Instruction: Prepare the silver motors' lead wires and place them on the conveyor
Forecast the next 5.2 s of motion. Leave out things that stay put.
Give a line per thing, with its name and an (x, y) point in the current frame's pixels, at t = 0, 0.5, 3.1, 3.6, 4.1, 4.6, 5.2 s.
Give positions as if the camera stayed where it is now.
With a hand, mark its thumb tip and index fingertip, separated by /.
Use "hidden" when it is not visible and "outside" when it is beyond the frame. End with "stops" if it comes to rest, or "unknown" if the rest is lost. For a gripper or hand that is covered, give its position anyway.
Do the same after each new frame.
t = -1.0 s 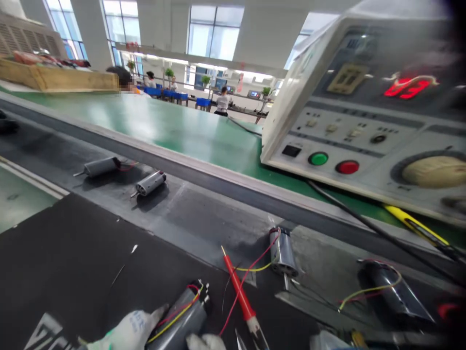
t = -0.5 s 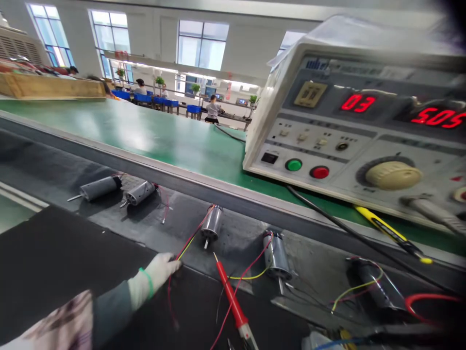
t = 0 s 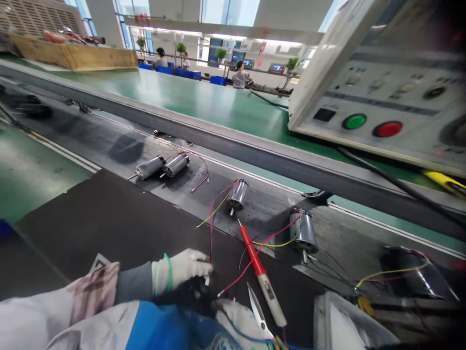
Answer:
silver motor with lead wires: (176, 165) (176, 165) (181, 283) (188, 301) (192, 312) (188, 275) (201, 296)
blue test lead: (244, 333) (261, 345) (307, 290) stops
left hand: (216, 267)/(209, 274) (234, 273)/(229, 279) unknown
right hand: (219, 305)/(215, 303) (222, 315)/(208, 309) (222, 229)/(216, 230) (201, 249)/(196, 247) unknown

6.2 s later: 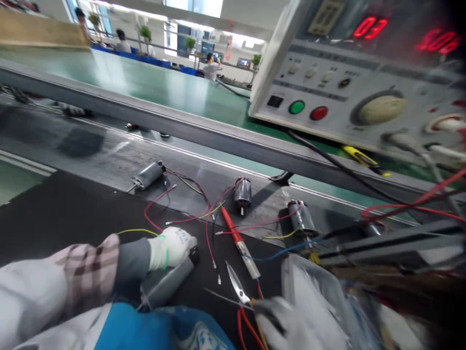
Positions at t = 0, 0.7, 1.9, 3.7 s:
silver motor with lead wires: (169, 280) (176, 265) (180, 258) (179, 276)
scissors with red and yellow handles: (244, 297) (244, 297) hidden (202, 252)
white cable tie: hidden (201, 248) (204, 244) (184, 231)
left hand: (187, 249)/(189, 249) (192, 243)/(200, 242) (188, 252)/(190, 248) (190, 241)/(190, 246)

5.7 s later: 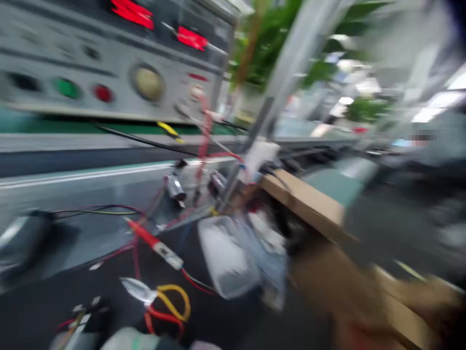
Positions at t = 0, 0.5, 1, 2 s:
silver motor with lead wires: hidden (94, 198) (8, 212) (8, 212)
blue test lead: (180, 234) (180, 234) (152, 283) (131, 315)

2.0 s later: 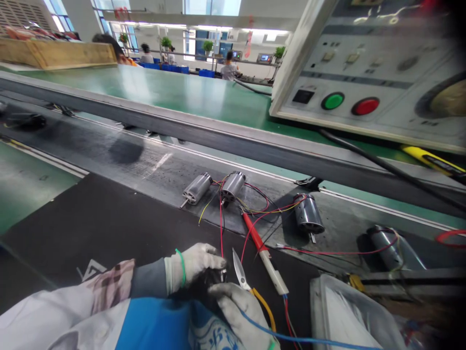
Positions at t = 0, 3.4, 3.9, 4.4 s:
silver motor with lead wires: (197, 188) (234, 252) (198, 290) (201, 283)
blue test lead: (280, 336) (317, 269) stops
left hand: (228, 263)/(221, 266) (210, 281)/(216, 271) (206, 276)/(205, 269) (208, 260)/(204, 264)

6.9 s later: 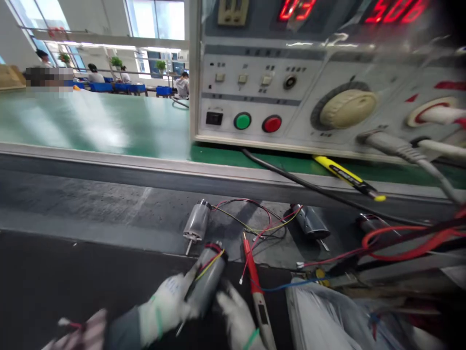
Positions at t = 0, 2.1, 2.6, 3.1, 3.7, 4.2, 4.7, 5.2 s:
silver motor with lead wires: (205, 280) (240, 225) stops
silver motor with lead wires: (197, 221) hidden hidden (169, 349) (172, 347) outside outside outside

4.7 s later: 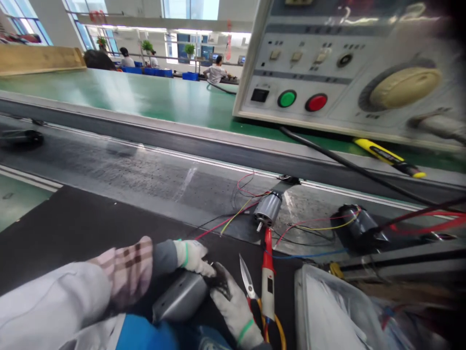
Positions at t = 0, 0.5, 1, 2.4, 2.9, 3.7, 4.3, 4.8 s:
silver motor with lead wires: (182, 297) (172, 291) (180, 297) (176, 301) (176, 297) (178, 298) (190, 290) (189, 289)
white cable tie: hidden hidden hidden hidden (210, 273) (217, 267) (221, 262) (211, 260)
left hand: (212, 275)/(207, 265) (191, 258)/(190, 258) (190, 267)/(188, 267) (197, 269)/(198, 266) (200, 267)/(199, 266) (199, 268)/(199, 264) (210, 258)/(217, 255) (205, 256)/(214, 254)
right hand: (213, 286)/(215, 262) (197, 264)/(194, 245) (299, 308)/(290, 309) unknown

